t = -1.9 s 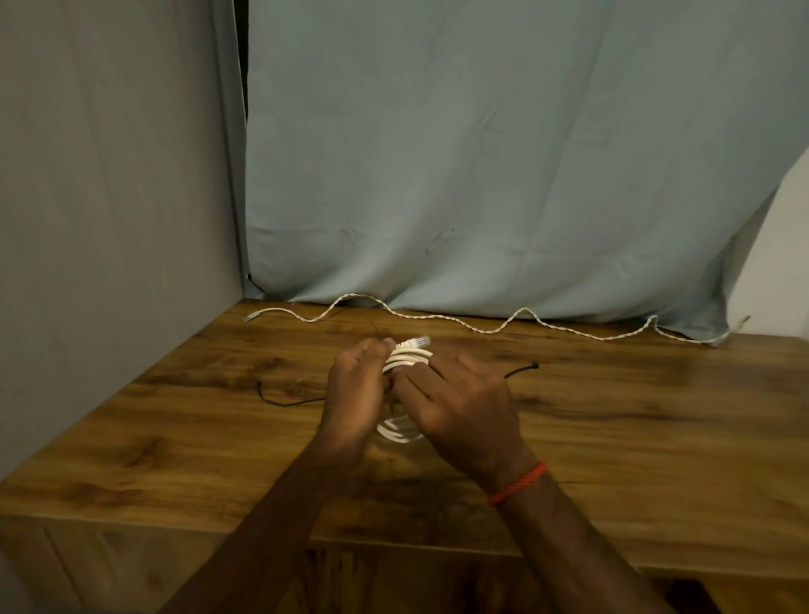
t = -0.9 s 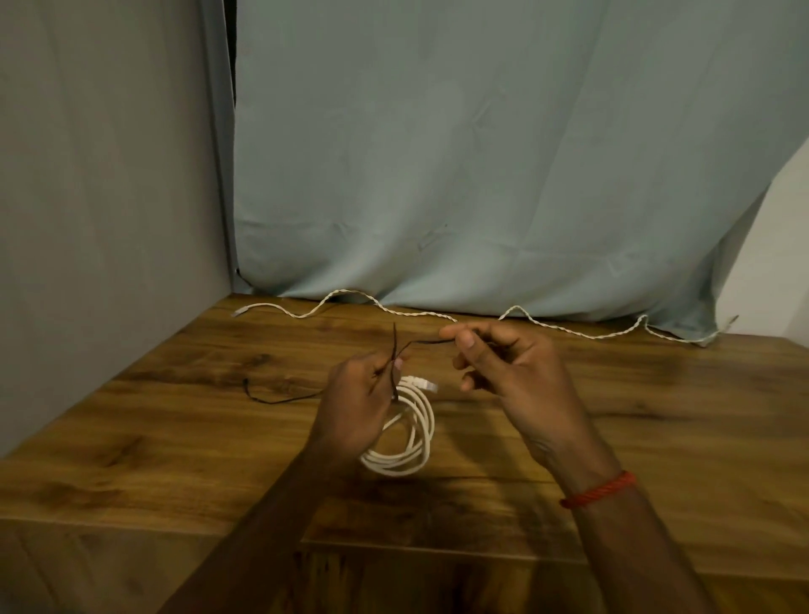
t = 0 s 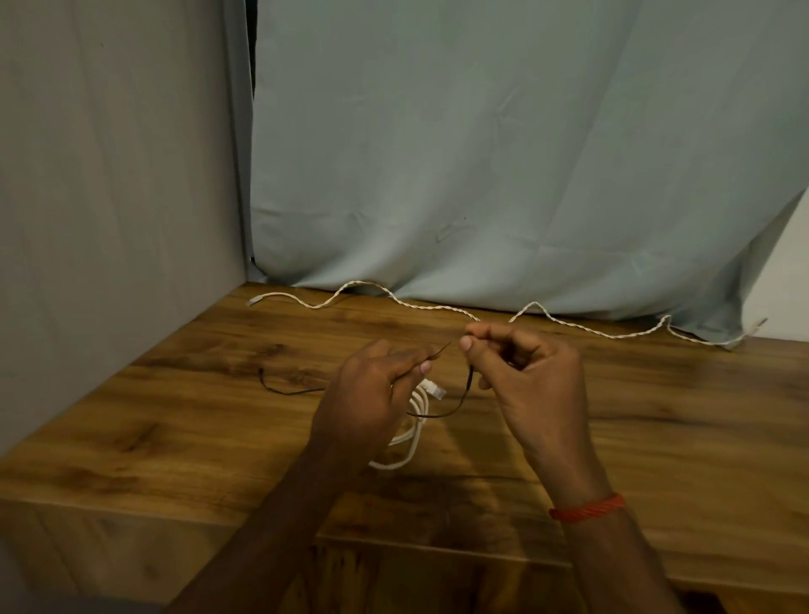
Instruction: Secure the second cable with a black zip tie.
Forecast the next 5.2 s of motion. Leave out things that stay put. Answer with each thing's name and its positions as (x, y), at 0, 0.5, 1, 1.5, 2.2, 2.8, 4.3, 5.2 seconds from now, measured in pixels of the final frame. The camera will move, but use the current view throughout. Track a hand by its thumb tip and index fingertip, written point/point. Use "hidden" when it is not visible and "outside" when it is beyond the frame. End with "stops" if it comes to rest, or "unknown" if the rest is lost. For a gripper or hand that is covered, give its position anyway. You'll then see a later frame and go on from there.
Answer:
smooth white ethernet cable coil: (410, 424) (408, 429) (411, 434) (417, 441) (423, 445) (424, 451) (450, 449) (454, 388)
black zip tie: (430, 415) (432, 420) (432, 433) (431, 413) (437, 398) (445, 363) (492, 356) (433, 399)
left hand: (424, 360)/(433, 340) (425, 367)/(437, 350) (428, 373)/(442, 358) (435, 372)/(451, 351) (432, 355)/(450, 336) (430, 372)/(437, 378) (450, 369)/(461, 368) (441, 327)/(431, 366)
right hand: (467, 339)/(469, 326) (462, 352)/(461, 334) (452, 368)/(454, 351) (452, 359)/(450, 352) (455, 338)/(459, 345) (456, 335)/(459, 351) (532, 310)/(539, 323) (430, 420)/(439, 422)

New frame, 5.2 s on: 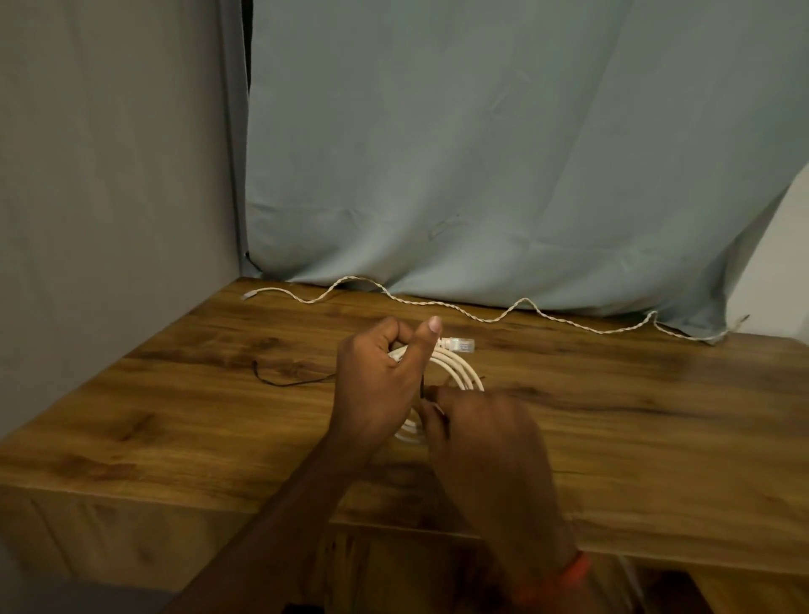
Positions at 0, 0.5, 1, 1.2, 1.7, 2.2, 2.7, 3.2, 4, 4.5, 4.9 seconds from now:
smooth white ethernet cable coil: (442, 376) (435, 372) (405, 391) (417, 399) (444, 425) (421, 395) (410, 373) (414, 396) (423, 394) (425, 434) (449, 441)
black zip tie: (422, 387) (415, 383) (409, 382) (430, 367) (442, 343) (417, 350) (393, 356) (403, 375) (406, 412) (425, 384) (459, 355)
left hand: (430, 318)/(421, 355) (418, 320)/(407, 364) (402, 323)/(385, 363) (421, 330)/(395, 366) (451, 360)/(438, 307) (406, 320)/(406, 362) (365, 307)/(391, 337) (376, 326)/(386, 375) (407, 335)/(414, 383) (421, 340)/(431, 386) (456, 382)/(441, 370)
right hand: (420, 407)/(428, 409) (406, 389)/(415, 387) (427, 391)/(420, 427) (445, 352)/(443, 395) (441, 290)/(456, 320) (452, 326)/(479, 308) (421, 380)/(440, 350) (423, 413)/(452, 354) (417, 427)/(420, 406) (438, 363)/(442, 365) (460, 329)/(467, 343)

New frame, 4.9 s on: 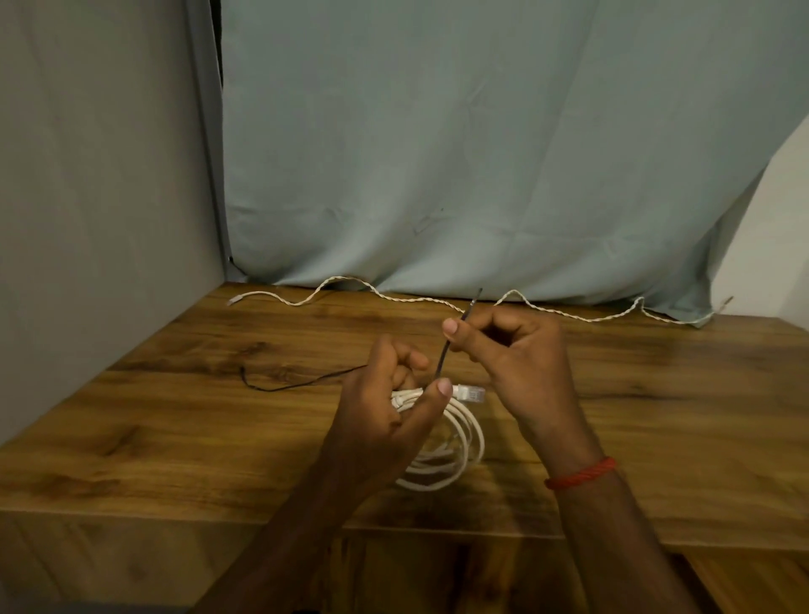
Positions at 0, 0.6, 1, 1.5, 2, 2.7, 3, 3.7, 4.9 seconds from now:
smooth white ethernet cable coil: (439, 438) (426, 431) (419, 420) (421, 398) (419, 401) (416, 414) (418, 418) (414, 423) (436, 469)
black zip tie: (445, 351) (420, 378) (396, 378) (400, 374) (396, 381) (408, 372) (411, 371) (416, 374) (431, 418)
left hand: (443, 378)/(428, 366) (405, 361)/(416, 375) (390, 335)/(390, 372) (394, 336)/(405, 367) (385, 340)/(397, 364) (378, 335)/(404, 365) (396, 383)/(407, 367) (411, 379)/(413, 363) (424, 379)/(421, 390)
right hand: (445, 324)/(453, 338) (414, 357)/(413, 385) (454, 371)/(456, 372) (427, 424)/(430, 410) (409, 415)/(409, 385) (420, 377)/(426, 375) (423, 376)/(426, 368) (426, 389)/(422, 389) (424, 403)/(425, 389)

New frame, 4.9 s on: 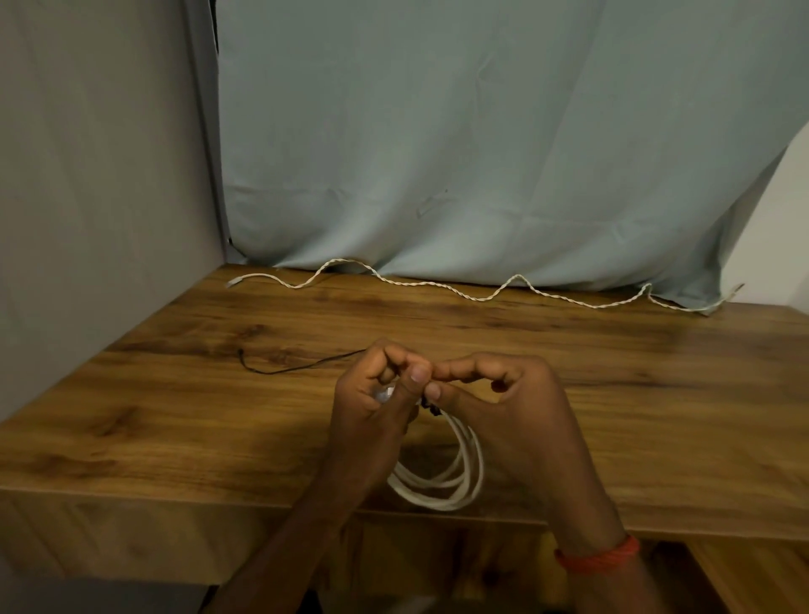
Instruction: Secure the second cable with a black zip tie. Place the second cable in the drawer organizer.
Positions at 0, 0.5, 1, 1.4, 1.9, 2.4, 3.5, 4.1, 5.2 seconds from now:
smooth white ethernet cable coil: (436, 456) (434, 462) (440, 458) (436, 455) (447, 447) (453, 460) (464, 469) (510, 423) outside
black zip tie: (431, 404) (431, 400) (444, 375) (445, 378) (454, 393) (461, 395) (456, 408) (527, 362) outside
left hand: (424, 364)/(422, 375) (425, 365)/(435, 395) (437, 371)/(436, 409) (451, 378)/(420, 422) (458, 403)/(447, 392) (465, 405)/(438, 421) (449, 369)/(454, 411) (492, 361)/(500, 368) outside
right hand: (424, 388)/(425, 373) (433, 364)/(437, 380) (450, 336)/(447, 352) (443, 352)/(438, 368) (462, 358)/(466, 352) (457, 371)/(458, 371) (446, 417)/(430, 375) (512, 364)/(501, 367) outside

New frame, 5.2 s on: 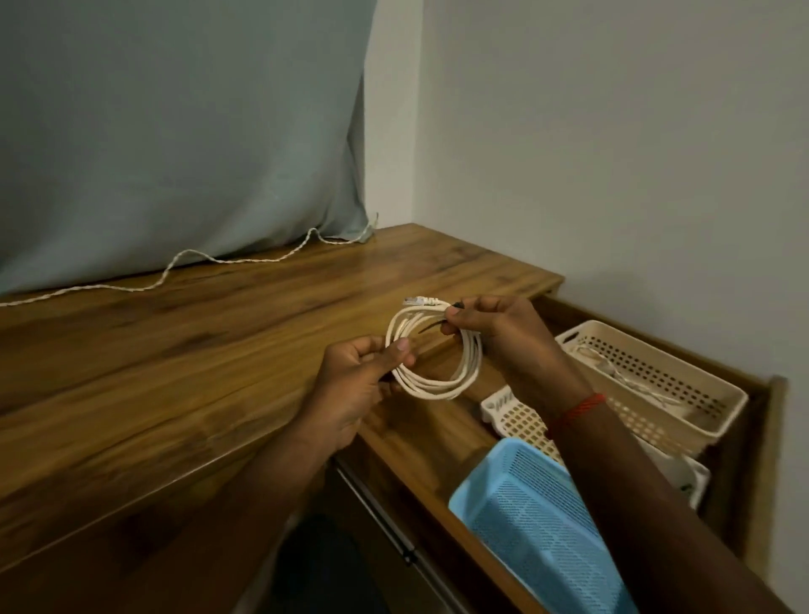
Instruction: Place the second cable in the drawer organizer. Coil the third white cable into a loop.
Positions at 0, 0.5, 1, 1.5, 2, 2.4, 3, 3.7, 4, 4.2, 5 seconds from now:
smooth white ethernet cable coil: (434, 351) (558, 381) (574, 428) (579, 448) (586, 451) (589, 452) hidden hidden hidden hidden hidden
black zip tie: (458, 306) (587, 347) (596, 384) (604, 417) (611, 445) (608, 456) hidden hidden hidden hidden hidden
twisted white cable: (158, 284) (158, 284) (158, 284) (158, 284) (158, 284) (158, 284) (158, 284) (158, 284) (158, 284) (158, 284) (123, 283)
left hand: (407, 344)/(409, 348) (538, 393)/(522, 370) (562, 427)/(539, 405) (566, 441)/(556, 420) (575, 426)/(576, 400) (530, 413)/(525, 382) (308, 340)/(302, 306) outside outside outside outside
right hand: (447, 313)/(442, 317) (575, 353)/(570, 355) (589, 408)/(592, 415) (602, 437)/(603, 433) (601, 425)/(611, 420) (552, 391)/(557, 389) (308, 344)/(318, 334) outside outside outside outside

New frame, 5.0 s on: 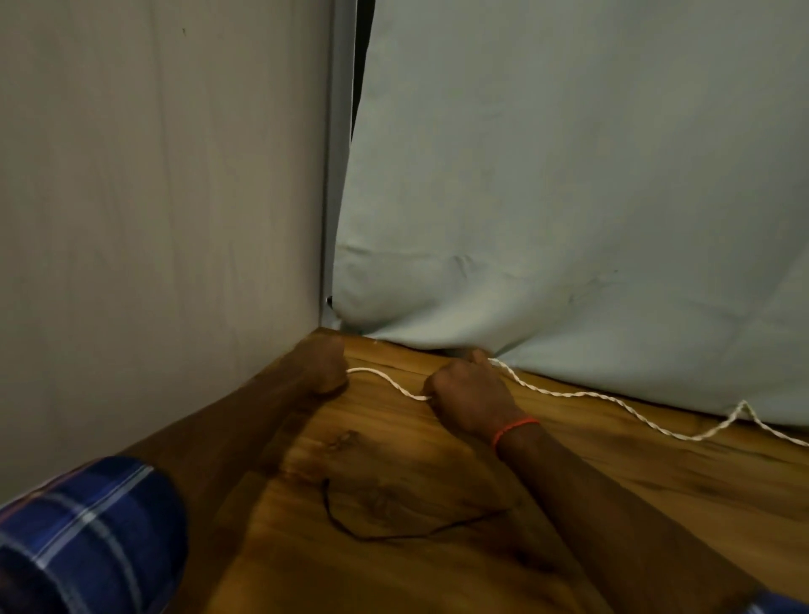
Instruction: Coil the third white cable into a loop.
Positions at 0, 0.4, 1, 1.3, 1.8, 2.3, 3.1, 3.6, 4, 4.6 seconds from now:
twisted white cable: (607, 398) (505, 342) outside outside (679, 320) (656, 284) (759, 408) (611, 359) (751, 379) (575, 340)
left hand: (347, 372)/(336, 365) (386, 301)/(374, 309) (717, 243)/outside outside unknown
right hand: (440, 390)/(437, 392) (541, 356)/(543, 356) (782, 566)/(746, 513) outside outside outside outside outside unknown

